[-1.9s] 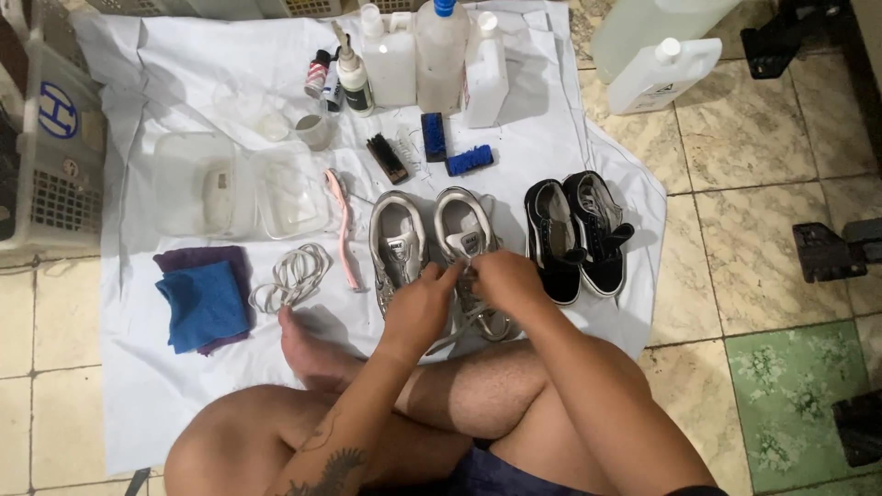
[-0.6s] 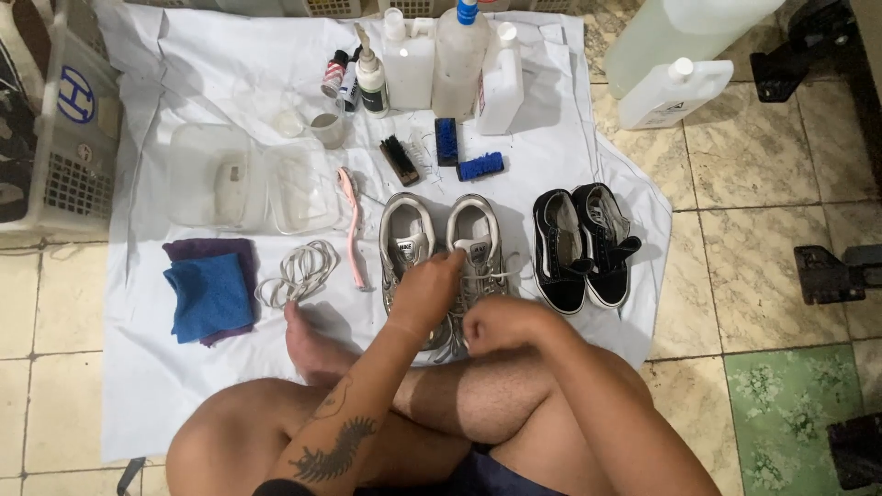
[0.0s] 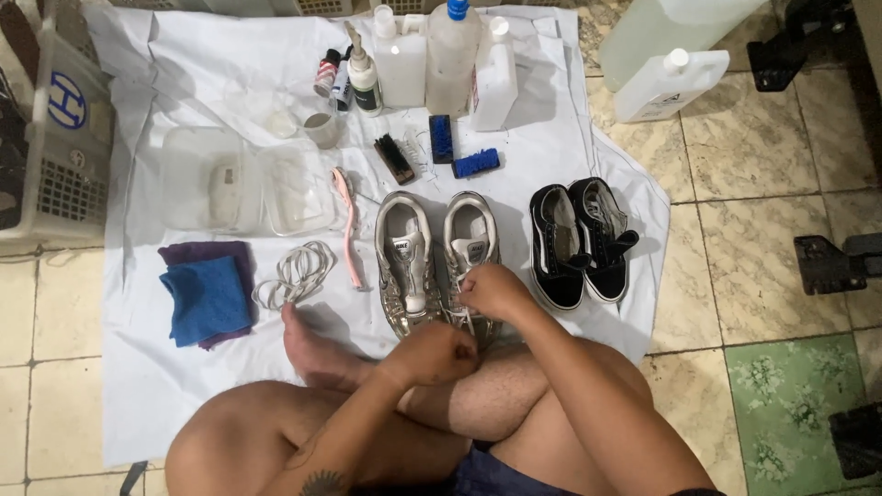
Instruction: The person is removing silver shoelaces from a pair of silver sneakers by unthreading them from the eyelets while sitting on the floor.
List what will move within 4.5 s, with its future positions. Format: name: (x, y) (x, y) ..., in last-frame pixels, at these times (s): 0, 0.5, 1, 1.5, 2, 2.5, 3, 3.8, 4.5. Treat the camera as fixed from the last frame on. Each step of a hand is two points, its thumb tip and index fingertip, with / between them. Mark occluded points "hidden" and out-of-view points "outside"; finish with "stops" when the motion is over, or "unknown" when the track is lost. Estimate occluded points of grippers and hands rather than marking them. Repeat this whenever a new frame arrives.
silver sneaker: (473, 259) (466, 271) (469, 239) (470, 229) (473, 226) (475, 223) (464, 237) stops
silver shoelace: (463, 306) (461, 301) (464, 261) (459, 263) (462, 261) (456, 261) (456, 270) stops
left hand: (477, 365)/(476, 363) (453, 301)/(452, 302) (444, 276)/(446, 275) (434, 331)/(429, 324) (448, 272)/(447, 259) (448, 248)/(462, 228) (443, 243)/(444, 242) stops
right hand: (458, 302)/(463, 305) (466, 295)/(467, 303) (495, 215)/(497, 205) (487, 212)/(502, 200) (469, 259)/(467, 255) (467, 260)/(467, 262) (465, 274)/(473, 266) (454, 277)/(462, 278) (461, 321)/(463, 315)

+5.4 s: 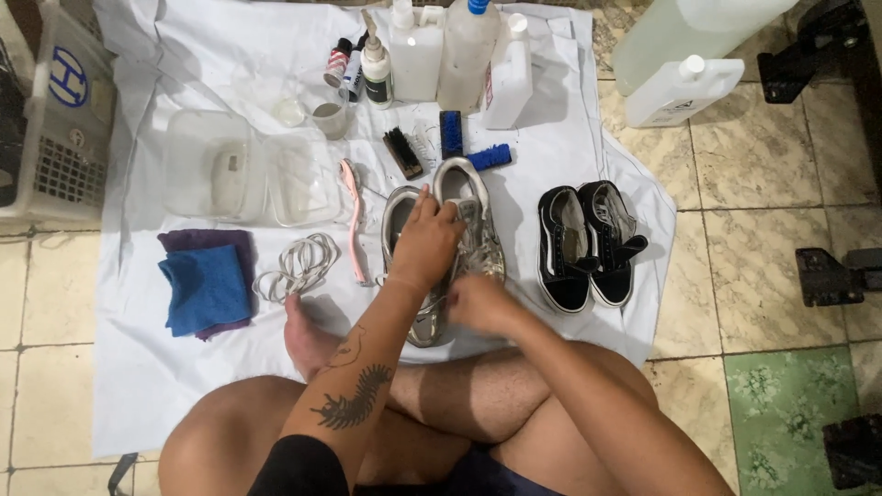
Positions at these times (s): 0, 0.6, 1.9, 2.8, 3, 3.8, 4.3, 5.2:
silver shoelace: (462, 267) (458, 249) (457, 251) (458, 246) (456, 256) (477, 262) (485, 268) (408, 276)
left hand: (460, 238)/(459, 229) (457, 241)/(454, 233) (454, 240)/(451, 233) (450, 240)/(450, 233) (453, 242)/(452, 234) (462, 244)/(457, 234) (480, 253)/(477, 250) (486, 267)/(474, 266)
right hand: (449, 317)/(454, 313) (464, 262)/(469, 264) (452, 272)/(463, 268) (462, 267)/(466, 262) (454, 280)/(463, 282) (486, 254)/(491, 253) (478, 236)/(490, 238) (478, 240)/(487, 249)

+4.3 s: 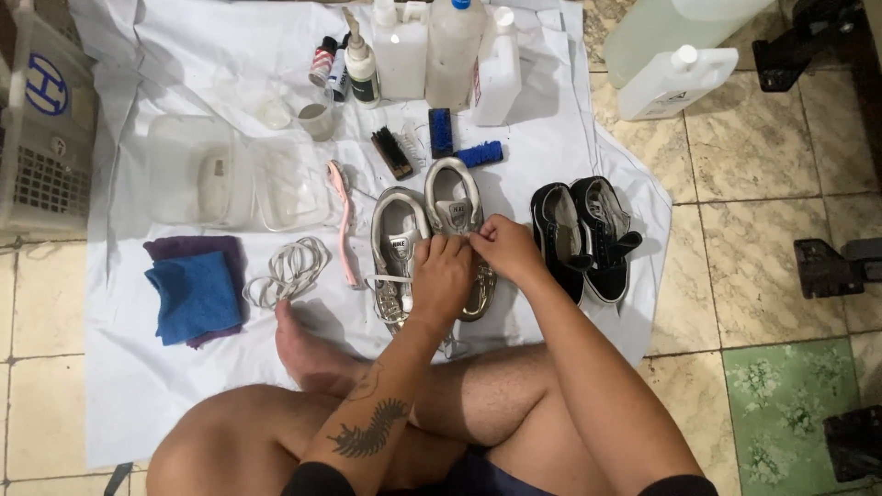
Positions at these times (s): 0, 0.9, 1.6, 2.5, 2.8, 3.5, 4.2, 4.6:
silver sneaker: (459, 229) (461, 234) (464, 247) stops
silver shoelace: (477, 270) (398, 280) (472, 276) (460, 272) (471, 281) (483, 287) (480, 284) (478, 271)
left hand: (472, 255)/(468, 252) (477, 270)/(465, 268) (475, 302)/(467, 302) (485, 336)/(485, 341) (475, 322)/(470, 319) (471, 234)/(467, 233) (473, 237)/(470, 235) (478, 232)/(473, 229)
right hand: (469, 238)/(481, 239) (469, 243)/(478, 251) (471, 244)/(480, 252) (464, 252)/(483, 258) (477, 280)/(482, 285) (508, 344)/(506, 339) (508, 324)/(507, 323) (485, 279)/(492, 274)

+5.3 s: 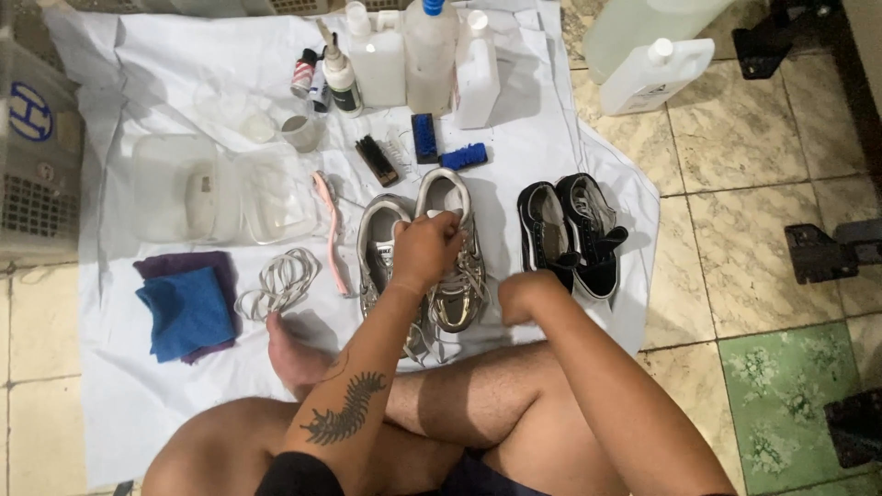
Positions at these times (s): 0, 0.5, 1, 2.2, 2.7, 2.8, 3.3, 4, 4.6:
silver shoelace: (467, 278) (469, 277) (470, 276) (443, 280) (440, 279) (440, 279) (436, 287) (432, 299) (437, 293)
left hand: (462, 239)/(457, 231) (439, 252)/(449, 239) (461, 230)/(455, 239) (429, 257)/(433, 245) (432, 248)/(432, 245) (432, 252)/(432, 248) (433, 249)/(434, 240) (432, 256)/(432, 247) (440, 263)/(436, 255)
right hand: (509, 321)/(514, 314) (472, 268)/(471, 271) (471, 265)/(473, 269) (441, 286)/(447, 279) (442, 288)/(448, 277) (444, 284)/(450, 278) (443, 292)/(443, 293) (434, 328)/(437, 326) (441, 297)/(452, 295)

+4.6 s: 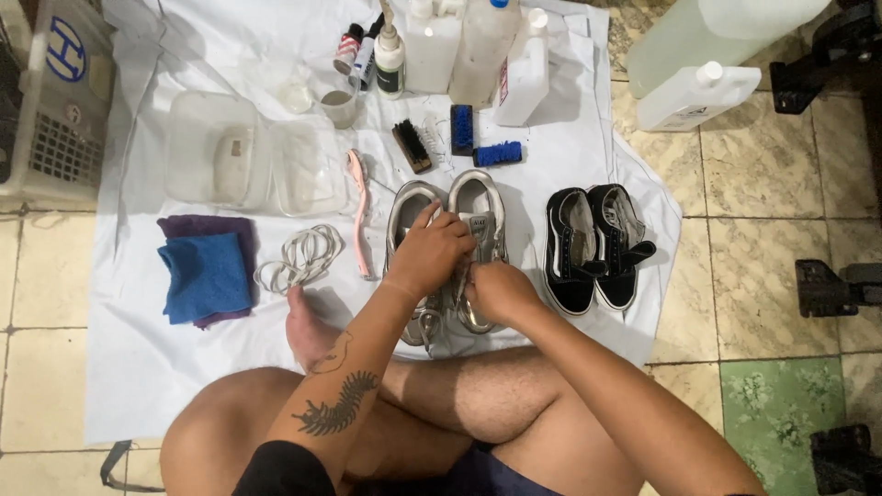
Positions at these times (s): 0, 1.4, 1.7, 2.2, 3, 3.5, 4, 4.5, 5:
silver shoelace: (463, 287) (462, 304) (460, 326) (457, 307) (457, 322) (425, 382) (476, 267) (448, 336) (485, 292)
left hand: (469, 257)/(466, 249) (459, 267)/(461, 249) (457, 268)/(460, 249) (455, 265)/(458, 248) (464, 266)/(464, 252) (486, 293)/(485, 293) (498, 286)/(486, 285) (468, 313)/(470, 313) (498, 267)/(491, 261)
right hand: (469, 291)/(479, 290) (444, 369)/(442, 369) (489, 374)/(486, 371) (459, 292)/(466, 289) (510, 299)/(507, 292) (487, 252)/(497, 259) (491, 249)/(496, 263) (484, 251)/(492, 266) (503, 280)/(499, 280)

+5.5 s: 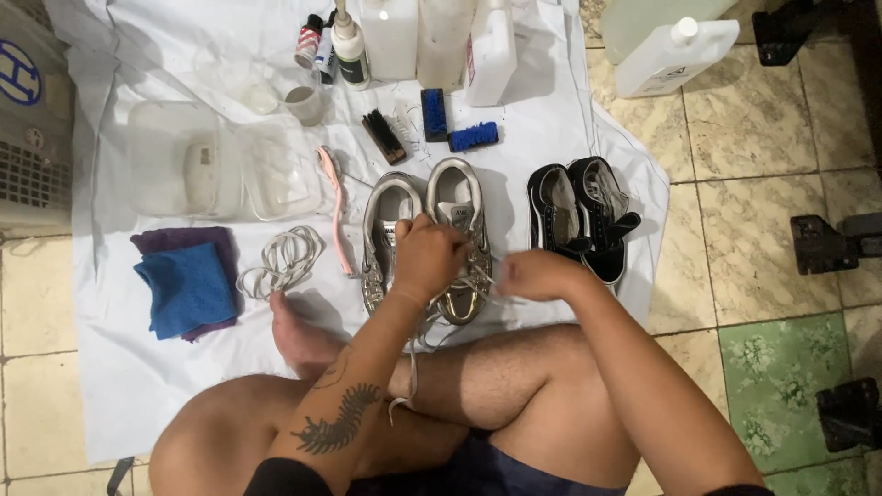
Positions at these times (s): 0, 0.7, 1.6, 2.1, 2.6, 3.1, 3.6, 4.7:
silver shoelace: (471, 281) (459, 283) (457, 285) (479, 270) (527, 267) (459, 293) (471, 287) (585, 218)
left hand: (466, 248)/(465, 246) (444, 247)/(439, 247) (444, 246)/(440, 247) (441, 247)/(439, 248) (456, 260)/(452, 252) (457, 312)/(455, 255) (467, 318)/(454, 235) (476, 319)/(466, 237)
right hand: (498, 296)/(509, 289) (503, 293)/(509, 262) (477, 275)/(482, 276) (534, 254)/(540, 249) (576, 241)/(589, 243) (470, 281)/(471, 284) (472, 290)/(474, 289) outside

